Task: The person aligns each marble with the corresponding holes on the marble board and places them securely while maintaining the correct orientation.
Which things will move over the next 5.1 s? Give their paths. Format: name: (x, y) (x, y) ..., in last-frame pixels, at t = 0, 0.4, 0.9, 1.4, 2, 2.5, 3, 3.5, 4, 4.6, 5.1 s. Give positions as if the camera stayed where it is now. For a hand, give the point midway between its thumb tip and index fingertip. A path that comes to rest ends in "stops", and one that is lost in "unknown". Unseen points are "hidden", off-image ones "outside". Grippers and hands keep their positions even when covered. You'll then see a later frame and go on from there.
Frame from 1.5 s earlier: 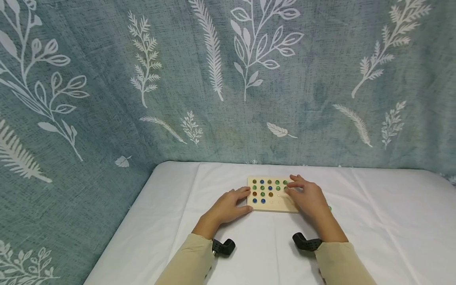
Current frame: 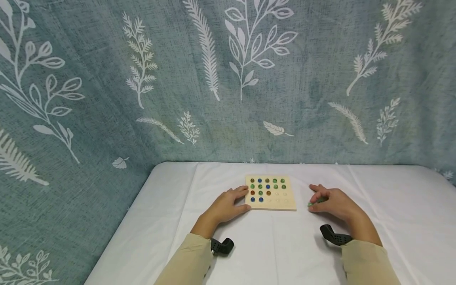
green marble: (310, 205) (309, 205) (308, 203) (307, 189) (277, 193) (271, 197) stops
right hand: (311, 204) (310, 205) (309, 203) (307, 187) (279, 192) (273, 196) (272, 198) (272, 198) (277, 194) (308, 184) (325, 192)

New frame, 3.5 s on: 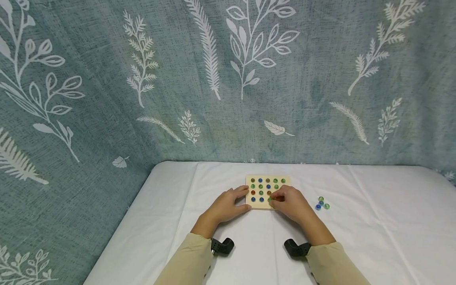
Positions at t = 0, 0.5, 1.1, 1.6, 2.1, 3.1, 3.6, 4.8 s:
yellow-green marble: (321, 199) (321, 199) (321, 199) (321, 199) (320, 198) (315, 198) (315, 199) (310, 192)
right hand: (273, 198) (277, 193) (309, 184) (326, 192) (325, 196) (321, 198) (320, 199) (313, 189)

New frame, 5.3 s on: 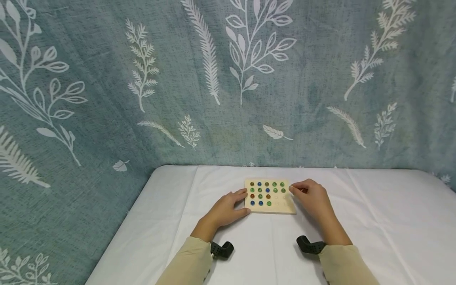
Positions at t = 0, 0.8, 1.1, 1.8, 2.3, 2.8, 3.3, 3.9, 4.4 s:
yellow-green marble: (291, 188) (278, 196) stops
right hand: (294, 185) (280, 194) (280, 194) (284, 192) (302, 190) (321, 194) (327, 202) (327, 207) (326, 208)

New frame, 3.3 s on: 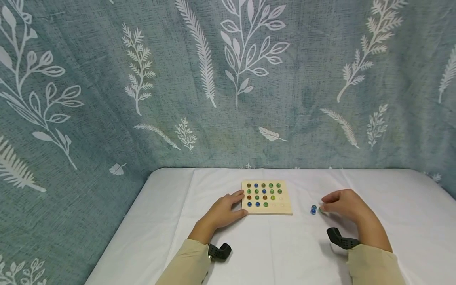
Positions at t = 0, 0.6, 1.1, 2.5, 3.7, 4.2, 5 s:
green marble: (321, 209) (321, 209) (321, 208) (282, 197) (274, 204) stops
right hand: (322, 202) (322, 207) (322, 207) (284, 197) (276, 204) (277, 203) (309, 195)

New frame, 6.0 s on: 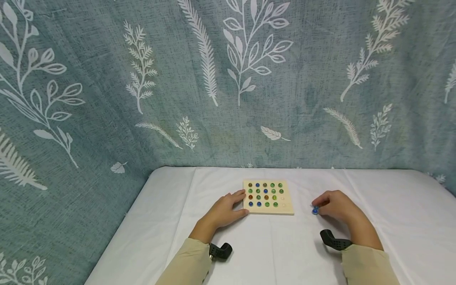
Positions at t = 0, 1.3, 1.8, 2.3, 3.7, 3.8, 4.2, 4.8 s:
blue-green marble: (316, 207) (317, 199) (294, 194) (283, 197) stops
right hand: (317, 206) (317, 197) (296, 192) (285, 194) (310, 189) (315, 192) (317, 203) (313, 209)

